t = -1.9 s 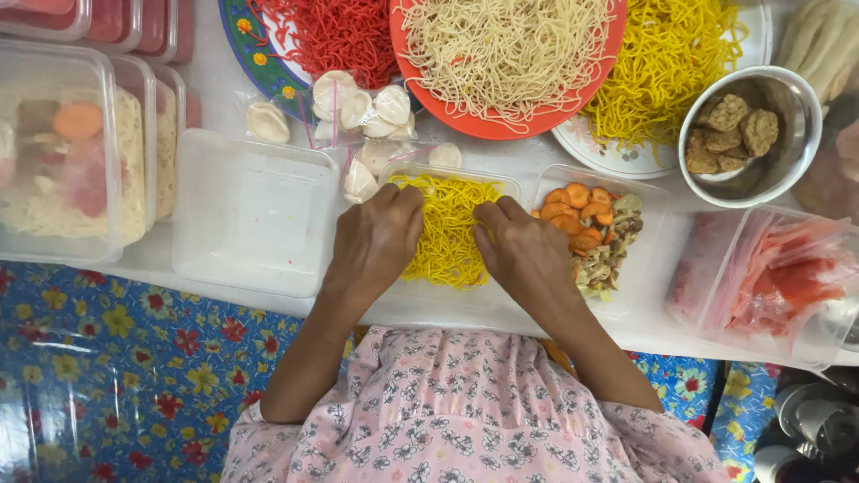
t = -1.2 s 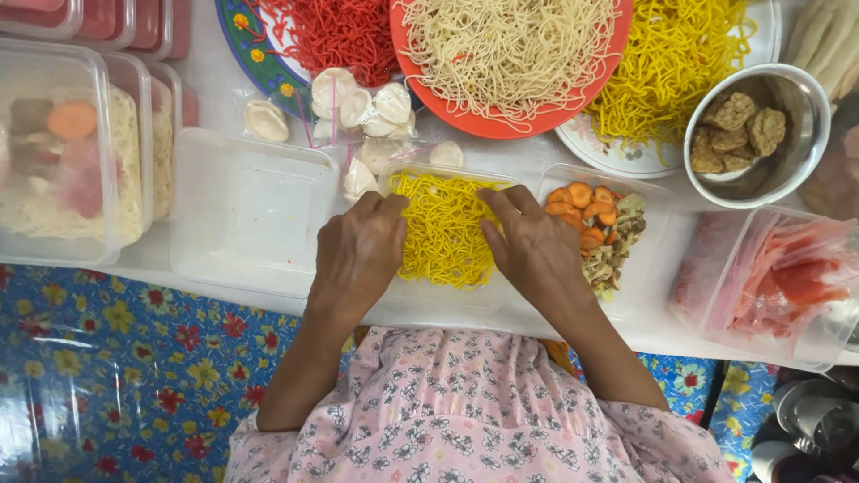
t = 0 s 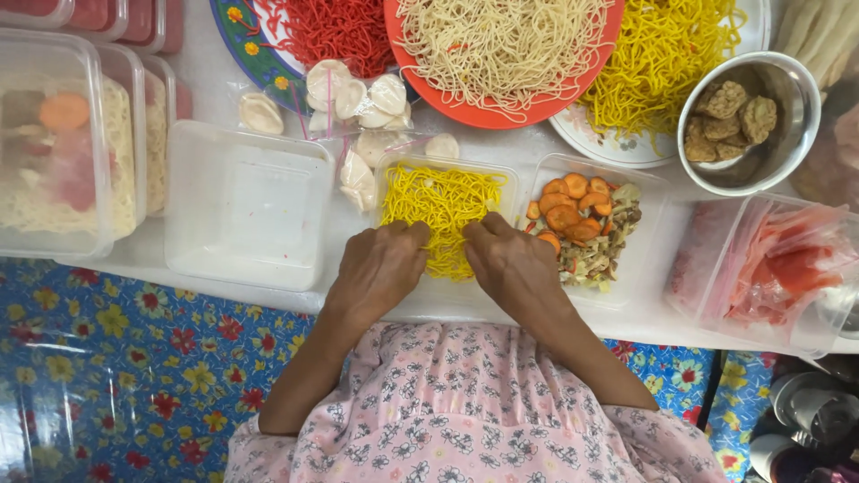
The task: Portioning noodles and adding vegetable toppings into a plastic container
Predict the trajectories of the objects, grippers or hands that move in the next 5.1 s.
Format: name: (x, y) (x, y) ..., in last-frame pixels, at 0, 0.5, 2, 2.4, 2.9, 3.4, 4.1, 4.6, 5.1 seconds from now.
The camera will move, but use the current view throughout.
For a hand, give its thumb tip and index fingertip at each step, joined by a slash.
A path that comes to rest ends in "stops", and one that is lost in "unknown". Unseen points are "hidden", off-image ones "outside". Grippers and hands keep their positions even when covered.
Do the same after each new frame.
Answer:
left hand: (417, 252)/(423, 246) (422, 253)/(422, 244) (436, 240)/(439, 241) (416, 237)/(419, 220) (419, 214)/(416, 205) (406, 204)/(406, 189) (463, 240)/(460, 224) (444, 258)/(442, 247) (428, 271)/(436, 256)
right hand: (468, 247)/(473, 242) (457, 270)/(455, 244) (476, 230)/(473, 222) (446, 255)/(445, 225) (484, 210)/(469, 191) (474, 214)/(473, 188) (484, 229)/(481, 217) (485, 245)/(478, 225) (476, 258)/(473, 244)

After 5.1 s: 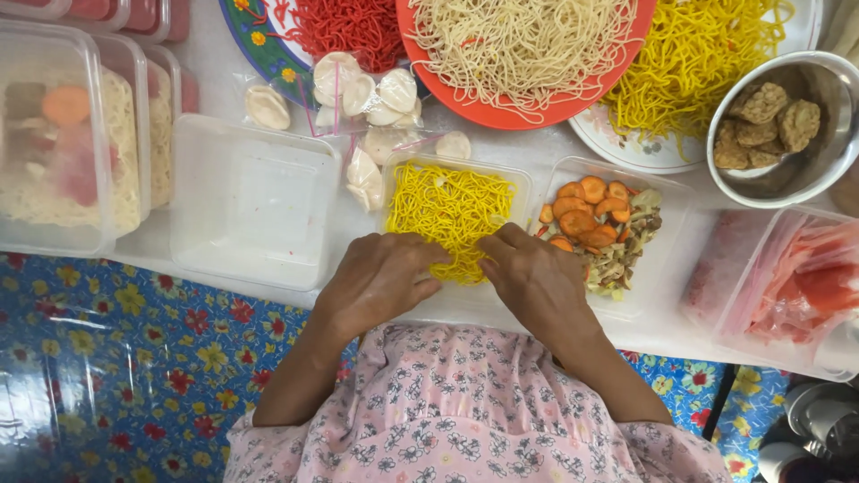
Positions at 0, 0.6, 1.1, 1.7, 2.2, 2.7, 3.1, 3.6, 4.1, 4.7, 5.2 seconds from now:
left hand: (434, 278)/(443, 261) (425, 257)/(429, 244) (403, 229)/(407, 215) (470, 231)/(475, 209) (459, 224)/(458, 212) (443, 257)/(434, 239) (449, 243)/(451, 230) (410, 251)/(411, 252) (406, 272)/(423, 281) (405, 232)/(412, 231) (438, 186)/(430, 190)
right hand: (485, 264)/(482, 249) (467, 267)/(461, 243) (477, 250)/(480, 235) (504, 217)/(505, 198) (496, 226)/(486, 210) (485, 243)/(480, 228) (479, 249)/(480, 236) (460, 261)/(458, 248) (468, 263)/(469, 256) (471, 235)/(468, 216) (470, 229)/(472, 206)

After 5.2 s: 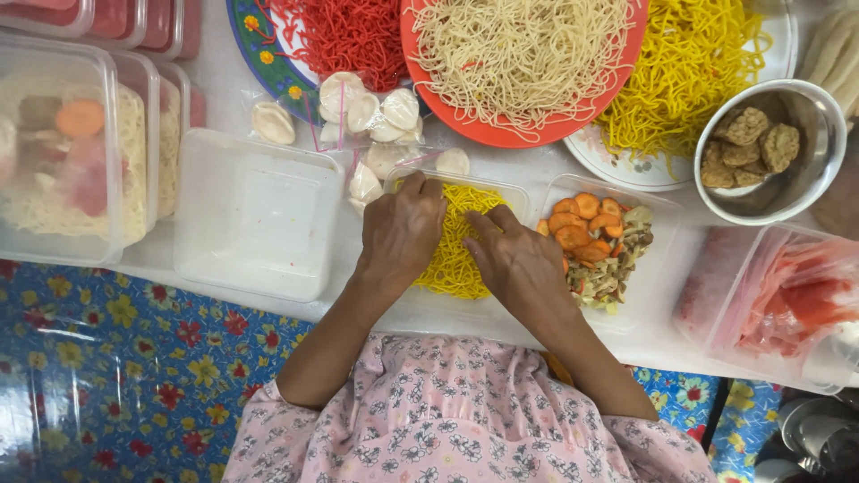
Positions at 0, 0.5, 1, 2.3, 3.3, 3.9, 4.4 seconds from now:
portion of yellow noodles: (454, 237) (455, 235) (442, 214) (450, 244) (453, 251) (445, 235) (456, 257)
left hand: (437, 199)/(429, 204) (445, 196)/(444, 192) (545, 244)/(546, 239) (432, 247)/(428, 244) (462, 260)/(463, 257) (557, 332)/(559, 331) (432, 274)/(434, 260)
right hand: (467, 241)/(469, 219) (468, 242)/(471, 220) (473, 284)/(468, 274) (481, 261)/(484, 258) (487, 284)/(487, 269) (467, 312)/(464, 306) (484, 295)/(484, 281)

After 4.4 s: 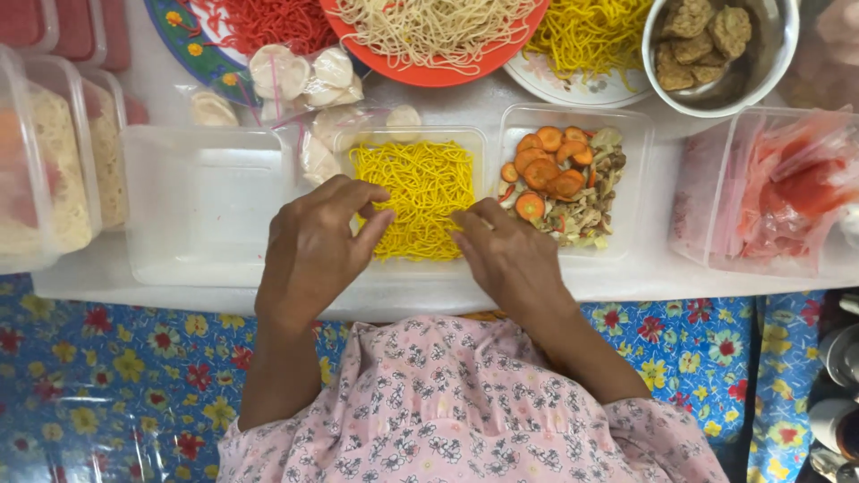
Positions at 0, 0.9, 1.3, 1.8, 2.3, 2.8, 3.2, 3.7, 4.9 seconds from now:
left hand: (389, 214)/(387, 199) (376, 222)/(375, 220) (371, 205)/(376, 200) (379, 177)/(376, 162) (376, 205)/(373, 173) (374, 198)/(374, 176) (389, 210)/(387, 196) (385, 227)/(393, 218) (398, 201)/(402, 202)
right hand: (456, 238)/(455, 226) (424, 244)/(420, 228) (424, 223)/(423, 214) (439, 177)/(445, 169) (444, 197)/(444, 173) (436, 202)/(438, 180) (437, 215)/(436, 208) (437, 231)/(439, 224) (442, 204)/(436, 181)

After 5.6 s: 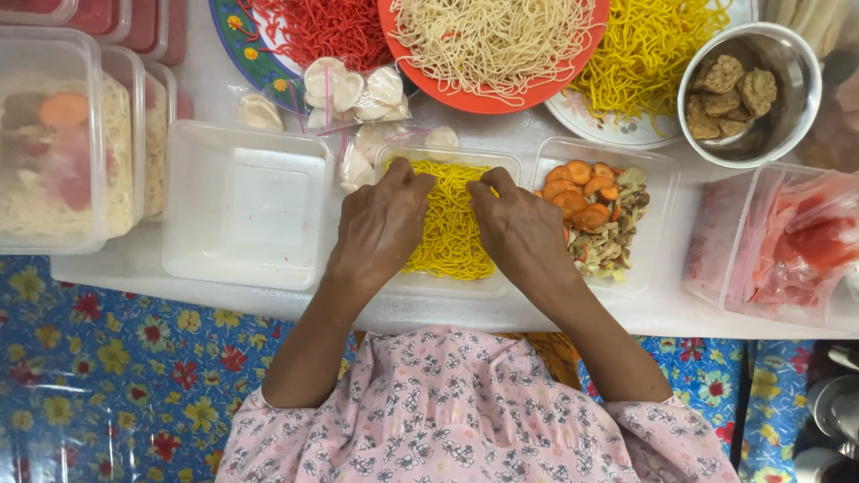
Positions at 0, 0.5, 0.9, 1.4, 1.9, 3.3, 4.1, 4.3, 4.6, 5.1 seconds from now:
left hand: (418, 202)/(428, 190) (391, 214)/(396, 194) (390, 200)/(402, 187) (377, 210)/(384, 196) (417, 231)/(422, 225) (417, 242)/(426, 237) (423, 263)/(430, 257) (408, 251)/(410, 252) (422, 261)/(422, 266) (422, 250)/(416, 256)
right hand: (477, 206)/(471, 196) (476, 231)/(477, 210) (470, 221)/(468, 212) (419, 230)/(413, 233) (468, 226)/(467, 214) (474, 241)/(475, 215) (465, 265)/(466, 256) (463, 257)/(453, 244) (463, 269)/(466, 263) (473, 265)/(475, 255)

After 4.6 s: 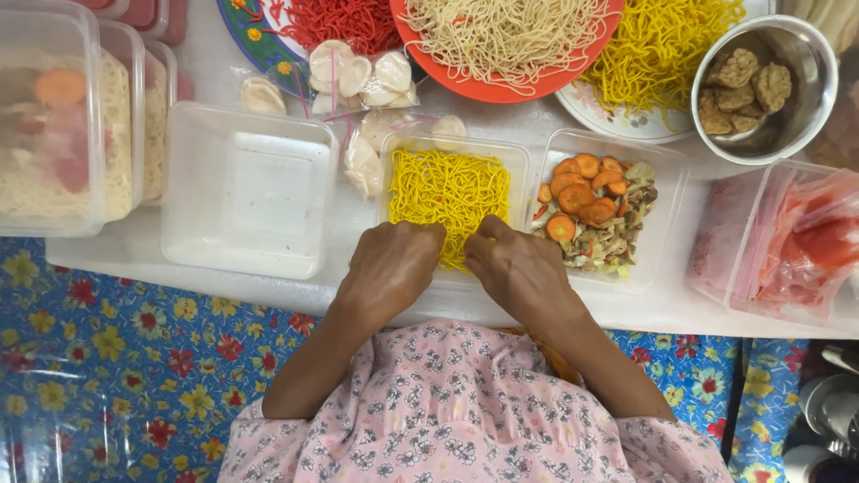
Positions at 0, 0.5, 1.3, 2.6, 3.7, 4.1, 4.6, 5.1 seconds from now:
left hand: (426, 251)/(427, 257) (427, 240)/(421, 246) (424, 225)/(422, 218) (449, 213)/(453, 196) (447, 194)/(443, 191) (442, 196)/(444, 195) (449, 235)/(445, 220) (430, 249)/(431, 245)
right hand: (468, 260)/(470, 255) (478, 256)/(480, 247) (482, 239)/(474, 217) (479, 216)/(477, 188) (483, 194)/(478, 186) (481, 205)/(469, 189) (478, 240)/(482, 217) (476, 254)/(479, 235)

